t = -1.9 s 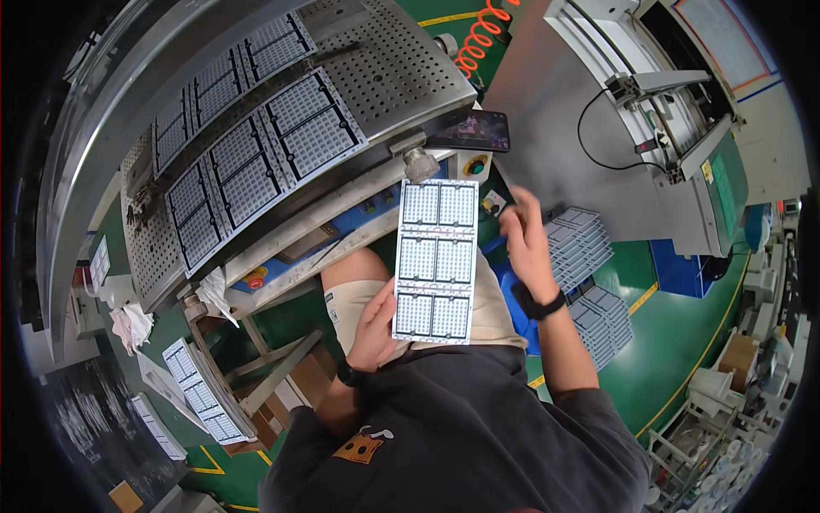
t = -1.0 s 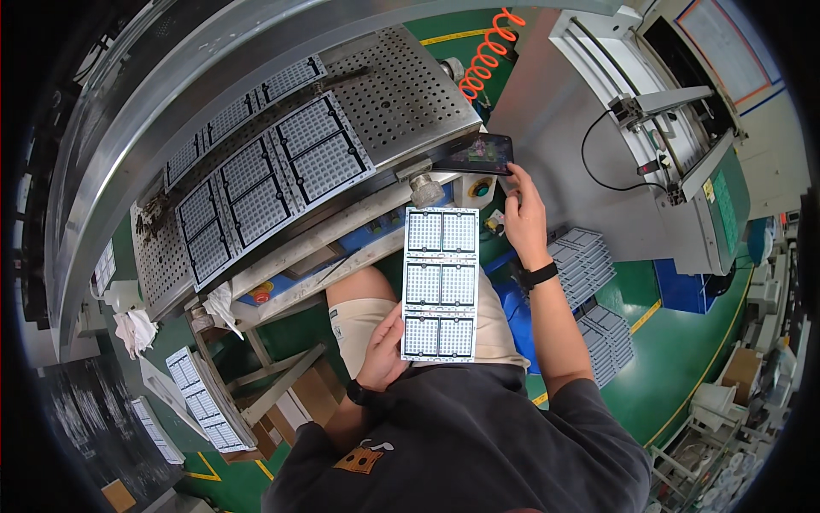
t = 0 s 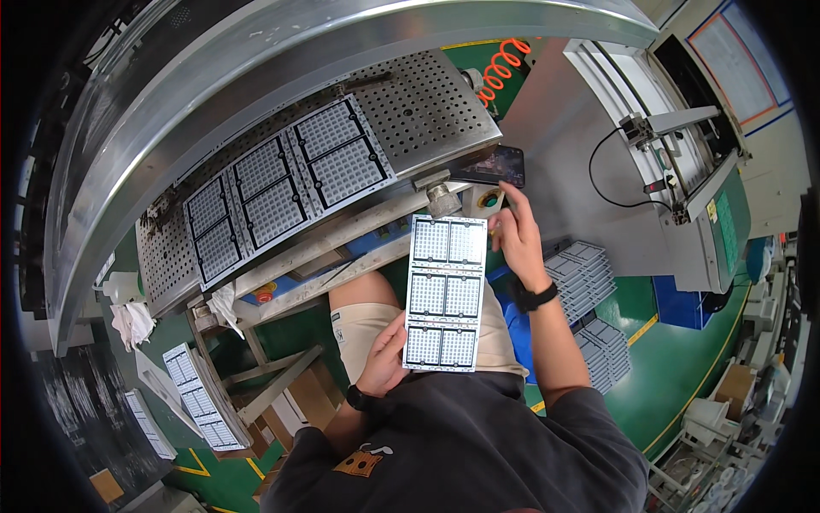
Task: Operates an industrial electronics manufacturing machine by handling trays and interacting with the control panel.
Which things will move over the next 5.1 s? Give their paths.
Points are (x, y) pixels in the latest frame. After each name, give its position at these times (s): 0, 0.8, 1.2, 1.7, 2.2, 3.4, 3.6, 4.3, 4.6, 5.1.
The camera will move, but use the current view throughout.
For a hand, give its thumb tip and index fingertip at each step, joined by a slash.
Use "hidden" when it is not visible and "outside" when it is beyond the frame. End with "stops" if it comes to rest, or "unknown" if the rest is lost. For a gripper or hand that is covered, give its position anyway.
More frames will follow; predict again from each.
white printed circuit panel: (446, 294) (468, 296) (503, 281) (657, 195) (656, 164) (712, 143) stops
white printed circuit panel: (270, 192) (270, 192) (270, 192) (270, 192) (270, 192) (282, 198) (350, 267) (456, 319) (488, 320) (496, 318)
left hand: (404, 328)/(416, 306) (422, 330)/(437, 308) (461, 323)/(473, 294) (468, 323)/(493, 305) (437, 323)/(458, 309) (369, 322)/(386, 303) (315, 315)/(346, 295) (389, 356)/(411, 322) (423, 359)/(443, 322) (436, 346)/(453, 313)
right hand: (505, 213)/(499, 189) (507, 307)/(490, 298) (535, 343)/(513, 330) (667, 268)/(654, 248) (671, 214)/(659, 209) (341, 213)/(328, 235) (412, 290)/(400, 306) (505, 341)/(482, 338) (529, 340)/(503, 334) (539, 332)/(514, 326)

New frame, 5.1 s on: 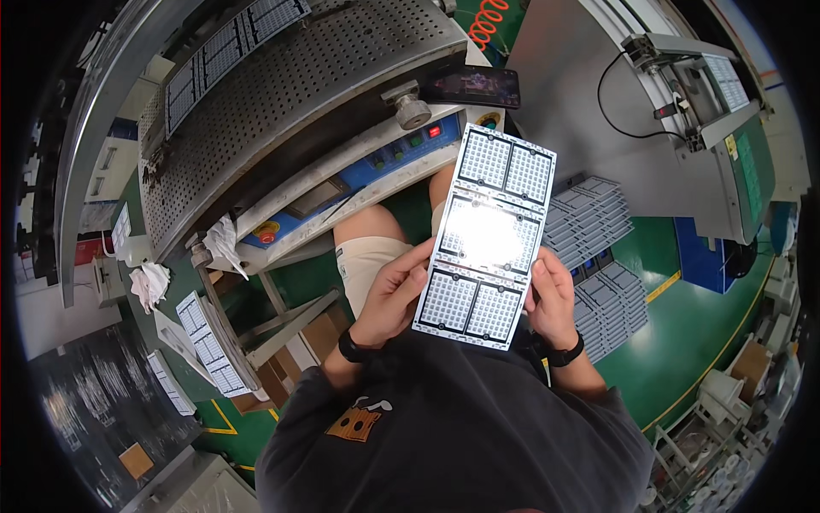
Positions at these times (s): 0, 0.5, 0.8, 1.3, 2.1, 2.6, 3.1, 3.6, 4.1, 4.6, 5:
white printed circuit panel: (487, 240) (497, 229) (535, 245) (614, 287) (589, 244) (592, 242) hidden hidden hidden hidden hidden
left hand: (421, 269)/(444, 237) (428, 272)/(443, 229) (480, 258)/(499, 237) (465, 261)/(477, 252) (465, 262)/(474, 254) (462, 263)/(473, 257) (428, 233)/(439, 229) (416, 232)/(427, 231) (420, 233)/(429, 229) unknown
right hand: (538, 260)/(512, 253) (551, 271)/(515, 259) (564, 291)/(540, 278) (609, 299)/(597, 311) (580, 254)/(568, 262) (587, 255)/(575, 265) (532, 255)/(516, 253) (422, 226)/(421, 230) (493, 122)/(496, 85) stops

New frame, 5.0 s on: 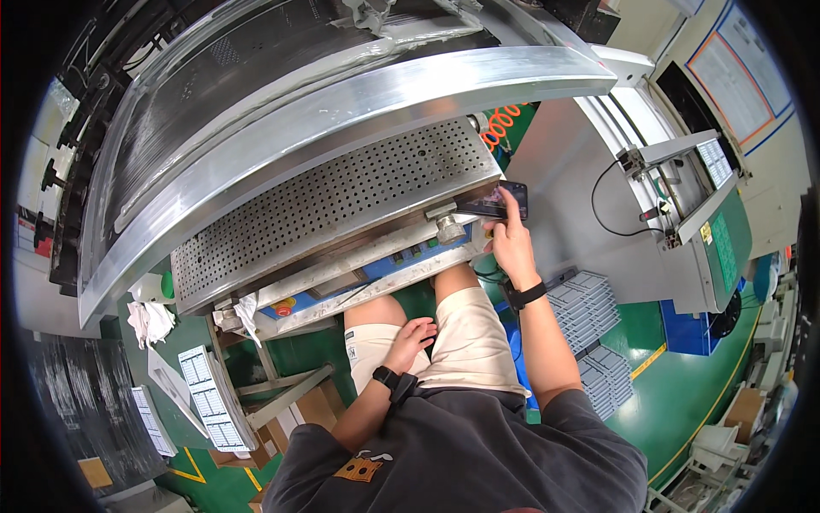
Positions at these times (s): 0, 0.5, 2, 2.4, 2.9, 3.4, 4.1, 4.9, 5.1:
white printed circuit panel: (282, 131) (282, 131) (282, 131) (282, 131) (282, 131) (282, 131) (282, 131) (284, 152) (315, 180)
white printed circuit panel: (211, 401) (211, 401) (216, 405) (227, 410) (323, 432) (345, 395) (328, 363) (345, 389) (324, 393)
thin translucent separator sheet: hidden hidden hidden hidden (297, 463) outside hidden hidden hidden
left hand: (424, 324)/(432, 321) (422, 324)/(430, 321) (238, 450)/(238, 462) (252, 459)/(250, 452) (312, 467)/(310, 459) outside (282, 410)/(301, 393) (272, 404)/(292, 391) (253, 407)/(271, 386)
right hand: (502, 227)/(502, 193) (503, 247)/(505, 217) (444, 322)/(435, 317) (444, 313)/(439, 310) (344, 392)/(336, 387) (377, 366)/(370, 358) (392, 306)/(380, 286) (361, 128)/(344, 62) (394, 198)/(357, 113)

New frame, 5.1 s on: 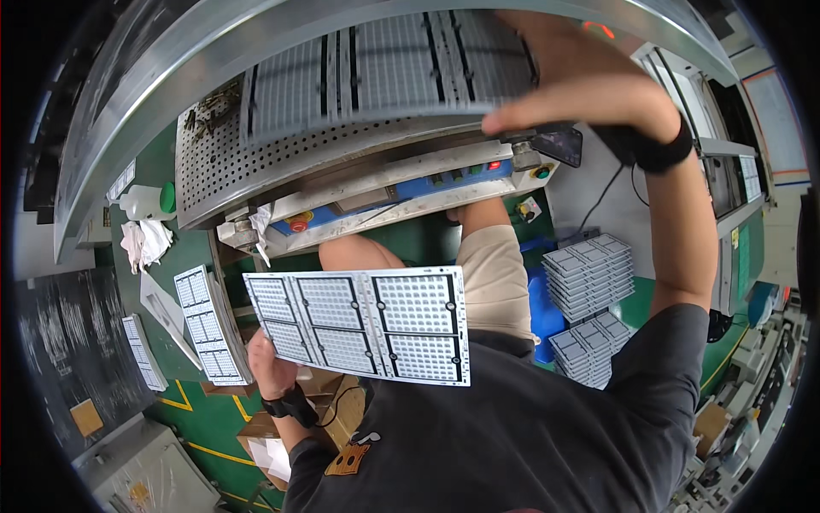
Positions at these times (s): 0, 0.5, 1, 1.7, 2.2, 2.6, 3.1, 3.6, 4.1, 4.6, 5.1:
white printed circuit panel: (391, 67) (387, 86) (383, 104) (383, 104) (383, 104) (383, 104) (383, 104) (383, 104) hidden hidden hidden
white printed circuit panel: (341, 323) (331, 165) (345, 29) (352, 30) (355, 37) (349, 37) (341, 38) (341, 38) hidden hidden hidden
left hand: (259, 339)/(281, 314) (219, 266)/(234, 223) (226, 78)/(223, 66) (243, 73)/(238, 63) (250, 74)/(242, 62) (236, 89)/(223, 70) (152, 266)/(171, 239) (388, 273)/(386, 266) (388, 256)/(381, 258) stops
right hand: (491, 106)/(460, 6) (526, 130)/(489, 85) (436, 8)/(459, 11) (449, 11)/outside (468, 4)/outside outside (632, 162)/(612, 154) (512, 187)/(542, 170) (562, 188)/(575, 164) (558, 182)/(565, 155) (546, 174)/(551, 144)

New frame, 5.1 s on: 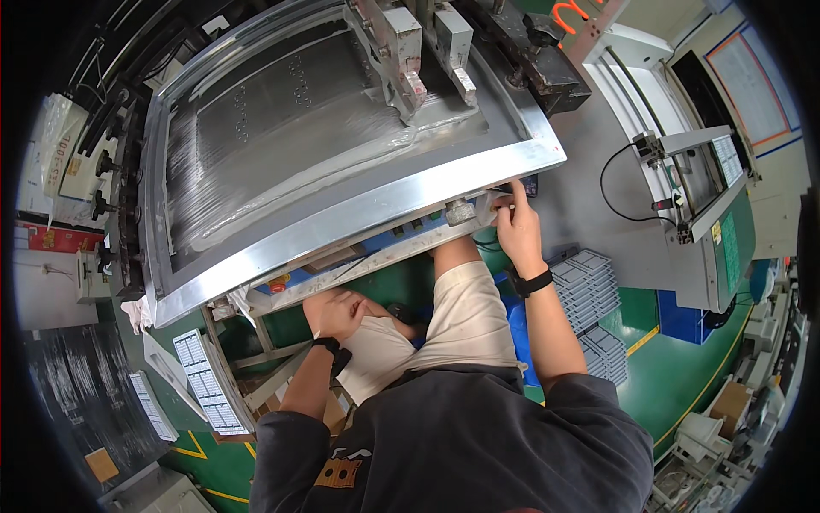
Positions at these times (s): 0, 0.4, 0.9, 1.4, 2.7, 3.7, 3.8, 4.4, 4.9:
left hand: (365, 302)/(360, 306) (365, 302)/(359, 306) (363, 302)/(359, 305) (385, 295)/(393, 295) (435, 292)/(448, 291) stops
right hand: (506, 207)/(507, 176) (514, 206)/(519, 179) (491, 239)/(494, 217) (444, 295)/(441, 293) (450, 290)/(444, 286) (453, 285)/(446, 280) unknown

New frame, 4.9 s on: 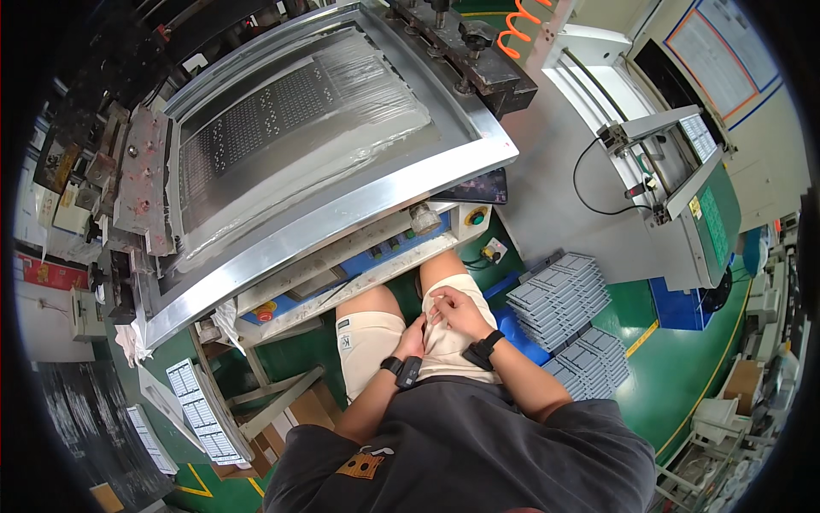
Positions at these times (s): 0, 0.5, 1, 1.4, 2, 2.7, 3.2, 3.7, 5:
white printed circuit panel: hidden hidden hidden (580, 367) (597, 349) (426, 320) (430, 322) (426, 322) (467, 308)
left hand: (425, 314)/(439, 311) (423, 313)/(436, 312) (422, 312)/(435, 313) (423, 312)/(435, 312) (462, 331)/(478, 325) (386, 330)/(412, 324) (392, 330)/(418, 326) (388, 330)/(414, 324) (424, 307)/(457, 309)
right hand: (438, 302)/(432, 297) (438, 302)/(432, 298) (565, 351)/(566, 352) (579, 370)/(588, 380) (608, 381)/(606, 387) (511, 232)/(510, 201) (497, 221)/(492, 189) (490, 214)/(480, 187) (499, 348)/(479, 344)

